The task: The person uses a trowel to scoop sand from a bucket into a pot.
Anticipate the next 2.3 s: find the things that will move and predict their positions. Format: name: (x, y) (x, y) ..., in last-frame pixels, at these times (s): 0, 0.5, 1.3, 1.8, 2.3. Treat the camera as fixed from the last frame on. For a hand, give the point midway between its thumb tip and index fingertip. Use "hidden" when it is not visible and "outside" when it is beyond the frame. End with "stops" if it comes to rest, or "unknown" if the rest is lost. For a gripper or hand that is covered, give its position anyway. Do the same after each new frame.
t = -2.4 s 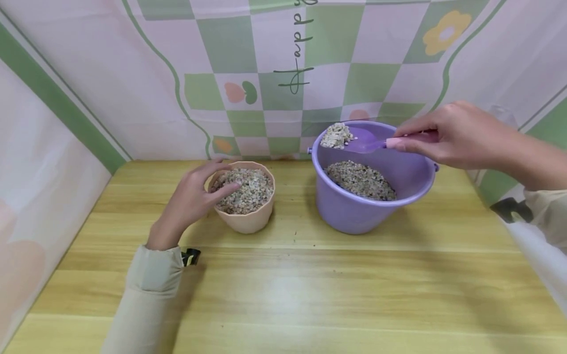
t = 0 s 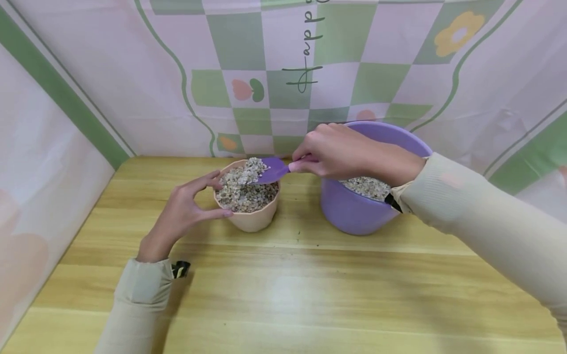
right hand: (312, 172) (302, 174) (300, 169) (301, 164) (309, 158)

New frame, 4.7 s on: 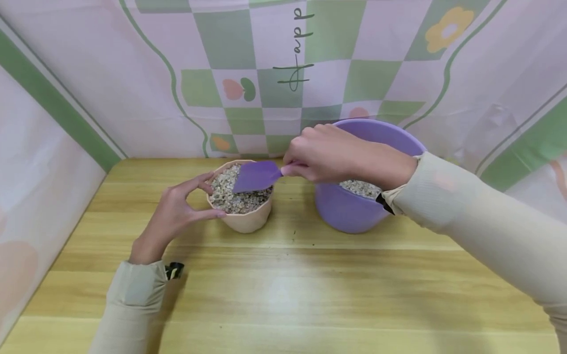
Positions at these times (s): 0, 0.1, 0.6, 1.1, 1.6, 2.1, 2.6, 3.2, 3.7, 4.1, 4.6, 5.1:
purple plastic trowel: (272, 173) (270, 174) (266, 172) (266, 172) (263, 184) (270, 186) (277, 194) (302, 169) (350, 153) (361, 155) (360, 174) (359, 178)
right hand: (303, 175) (301, 175) (297, 173) (294, 174) (293, 186) (306, 188) (311, 198) (339, 175) (377, 160) (391, 166) (384, 180) (382, 184)

